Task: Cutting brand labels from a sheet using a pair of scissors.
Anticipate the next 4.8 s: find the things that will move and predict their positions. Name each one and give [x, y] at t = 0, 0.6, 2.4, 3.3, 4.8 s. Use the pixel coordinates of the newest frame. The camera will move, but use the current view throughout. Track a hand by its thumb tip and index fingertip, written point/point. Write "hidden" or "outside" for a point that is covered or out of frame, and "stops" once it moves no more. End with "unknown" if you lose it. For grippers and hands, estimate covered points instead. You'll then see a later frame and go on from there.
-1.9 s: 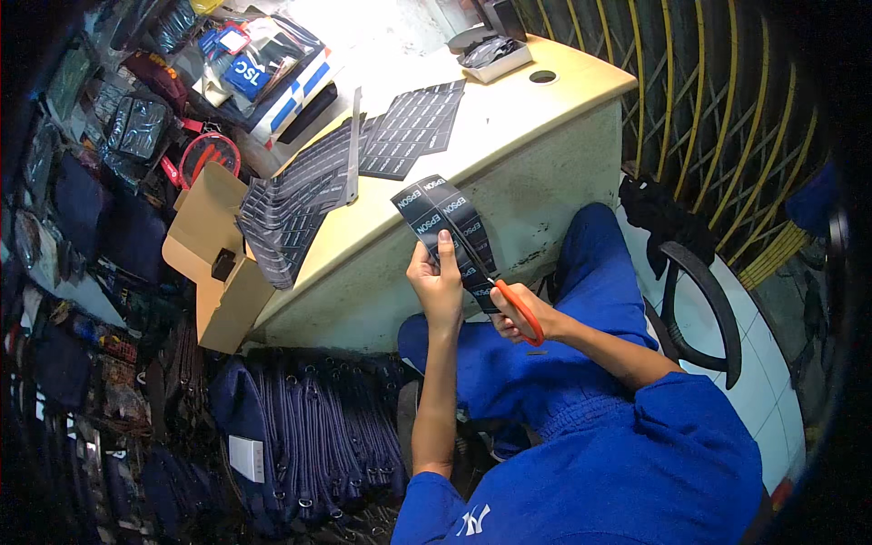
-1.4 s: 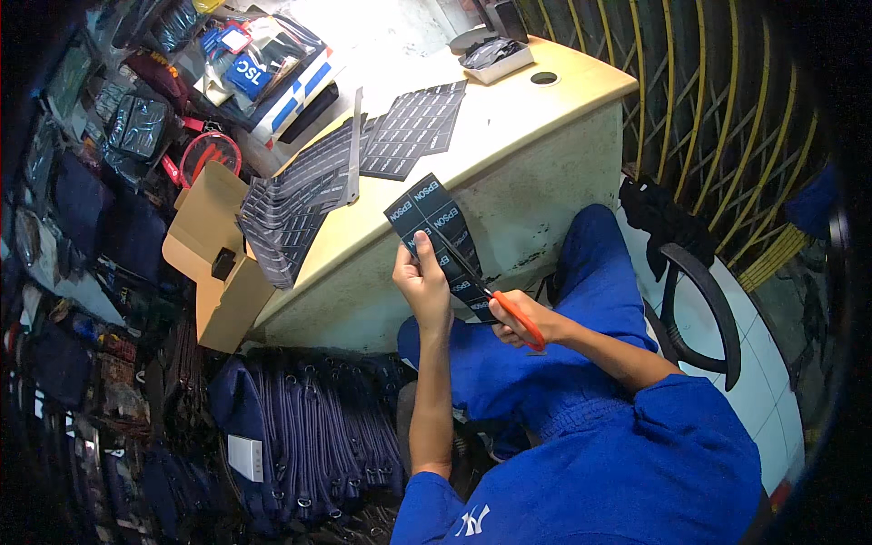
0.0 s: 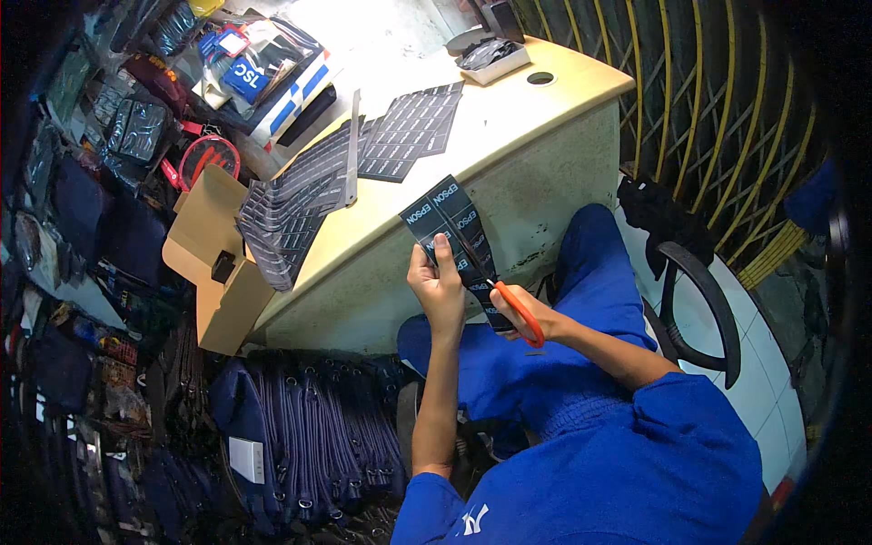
left hand: [439, 236]/[451, 243] [438, 237]/[448, 234] [424, 238]/[433, 244] [444, 237]/[450, 252] [441, 238]/[450, 251]
right hand: [492, 293]/[498, 314] [492, 293]/[497, 316] [481, 314]/[495, 319] [487, 301]/[496, 315] [486, 297]/[503, 316]

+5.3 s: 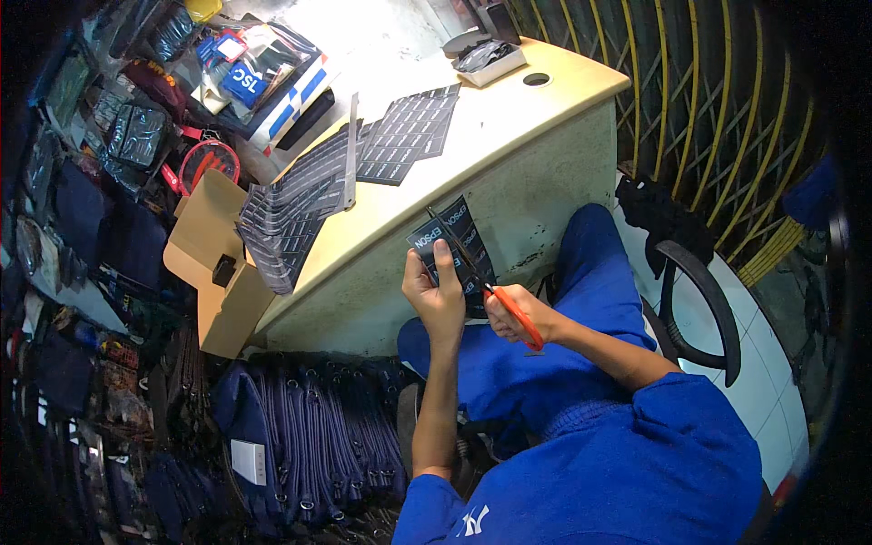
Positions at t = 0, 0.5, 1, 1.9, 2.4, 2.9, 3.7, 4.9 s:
orange-handled scissors: [489, 287] [487, 295] [485, 304] [486, 310] [485, 303] [501, 293] [483, 185] [454, 264]
black EPSON label strip: [455, 252] [449, 259] [451, 266] [446, 270] [443, 258] [414, 191] [437, 215] [433, 373]
black EPSON label strip: hidden hidden hidden hidden [451, 248] [426, 160] [411, 150] [411, 150]
left hand: [439, 241]/[447, 252] [436, 240]/[434, 248] [444, 243]/[434, 245] [440, 247]/[435, 244] [420, 220]/[422, 221] [383, 125]/[377, 130] [446, 185]/[427, 171] [443, 395]/[440, 342]
right hand: [484, 301]/[502, 317] [483, 306]/[501, 322] [479, 318]/[502, 333] [478, 326]/[499, 334] [479, 320]/[498, 329] [498, 310]/[514, 319] [461, 240]/[466, 227] [442, 335]/[451, 320]

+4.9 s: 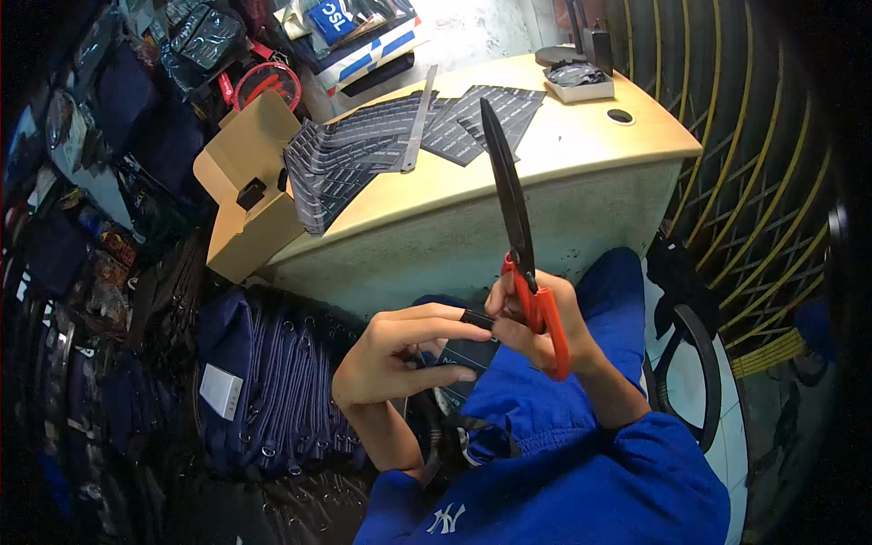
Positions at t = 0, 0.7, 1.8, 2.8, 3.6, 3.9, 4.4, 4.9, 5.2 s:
orange-handled scissors: [522, 259] [518, 273] [557, 307] [551, 342] stops
black EPSON label strip: [466, 357] [454, 316] [438, 329] [458, 342] stops
left hand: [465, 381]/[482, 329] [461, 330]/[464, 295] [445, 364]/[423, 278] [453, 377]/[450, 289] stops
right hand: [492, 323]/[499, 310] [489, 321]/[499, 305] [570, 364]/[561, 317] [583, 400]/[566, 349] [585, 401]/[562, 354] stops

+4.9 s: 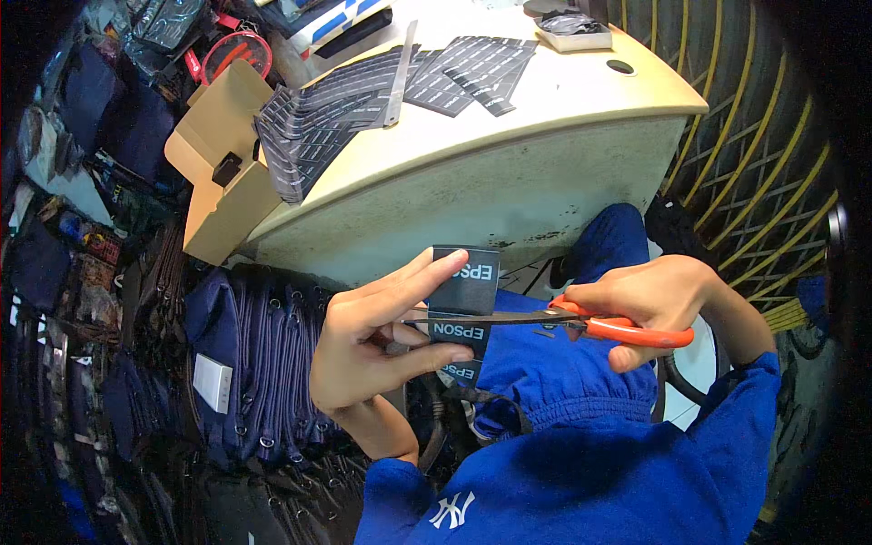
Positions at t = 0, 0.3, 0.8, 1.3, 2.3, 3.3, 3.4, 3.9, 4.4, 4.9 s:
orange-handled scissors: [565, 316] [565, 318] [562, 321] [559, 323] [557, 323] [557, 324] [558, 324] [565, 310] [534, 270] [526, 262]
black EPSON label strip: [461, 320] [462, 321] [461, 323] [461, 325] [458, 325] [460, 327] [460, 327] [454, 354] [518, 252] [572, 69]
single black EPSON label: hidden hidden hidden hidden hidden hidden hidden [458, 276] [511, 155] [568, 12]
left hand: [455, 359]/[450, 260] [459, 357]/[455, 257] [455, 362]/[449, 263] [453, 364]/[448, 264] [453, 364]/[447, 261] [456, 369]/[449, 265] [456, 369]/[450, 263] [451, 362]/[441, 258] [524, 240]/[492, 137] [580, 37]/[561, 9]
right hand: [606, 382]/[581, 329] [604, 375]/[576, 327] [595, 359]/[584, 338] [594, 359]/[579, 340] [592, 362]/[578, 341] [587, 359]/[609, 339] [589, 359]/[610, 340] [595, 337]/[612, 327] [550, 284]/[571, 273] [530, 271]/[515, 270]

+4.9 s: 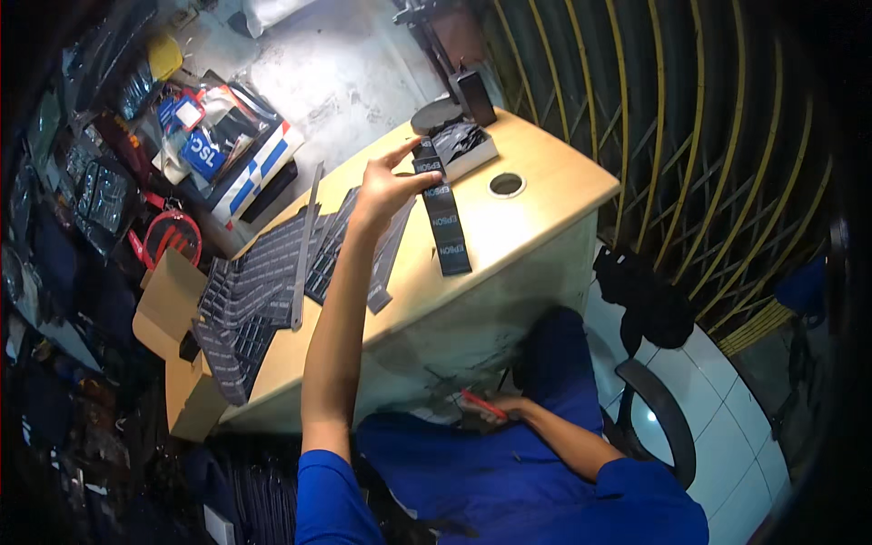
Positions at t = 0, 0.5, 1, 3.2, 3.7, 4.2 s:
orange-handled scissors: [466, 396] [477, 397] [471, 369] [438, 485] [435, 499] [437, 499]
black EPSON label strip: [444, 218] [413, 204] [369, 414] [315, 526] [348, 531] [348, 531]
left hand: [440, 179]/[420, 142] [404, 191]/[371, 152] [359, 398]/[315, 381] [335, 531]/[280, 485] [363, 541]/[320, 491] [363, 542]/[323, 492]
right hand: [469, 406]/[459, 403] [478, 411]/[496, 414] [478, 439]/[461, 411] [476, 537]/[463, 482] outside/[466, 494] outside/[453, 491]

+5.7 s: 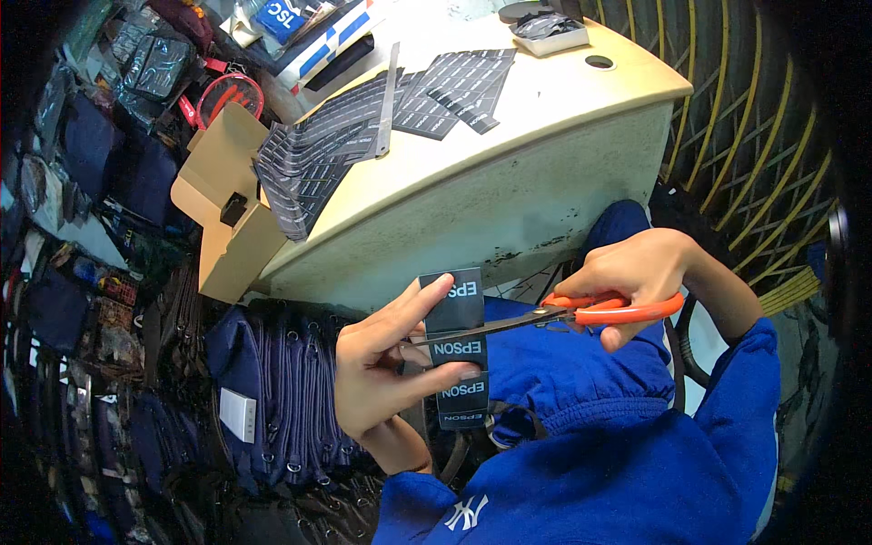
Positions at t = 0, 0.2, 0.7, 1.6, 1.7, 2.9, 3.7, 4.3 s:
orange-handled scissors: [553, 315] [552, 317] [552, 317] [553, 317] [553, 317] [554, 261] [545, 190] [534, 286]
black EPSON label strip: [456, 347] [457, 349] [457, 350] [458, 351] [458, 350] [456, 350] [534, 232] hidden
single black EPSON label: hidden hidden hidden hidden hidden [441, 251] [468, 109] [519, 45]
left hand: [469, 372]/[441, 276] [469, 375]/[442, 279] [471, 373]/[443, 274] [467, 377]/[442, 279] [469, 378]/[442, 279] [469, 327]/[423, 231] [484, 125]/[450, 102] [523, 47]/[513, 36]
right hand: [602, 364]/[576, 322] [597, 362]/[584, 326] [585, 345]/[598, 324] [586, 347]/[597, 331] [590, 349]/[600, 326] [575, 296]/[589, 288] [538, 236]/[546, 223] [558, 305]/[543, 292]

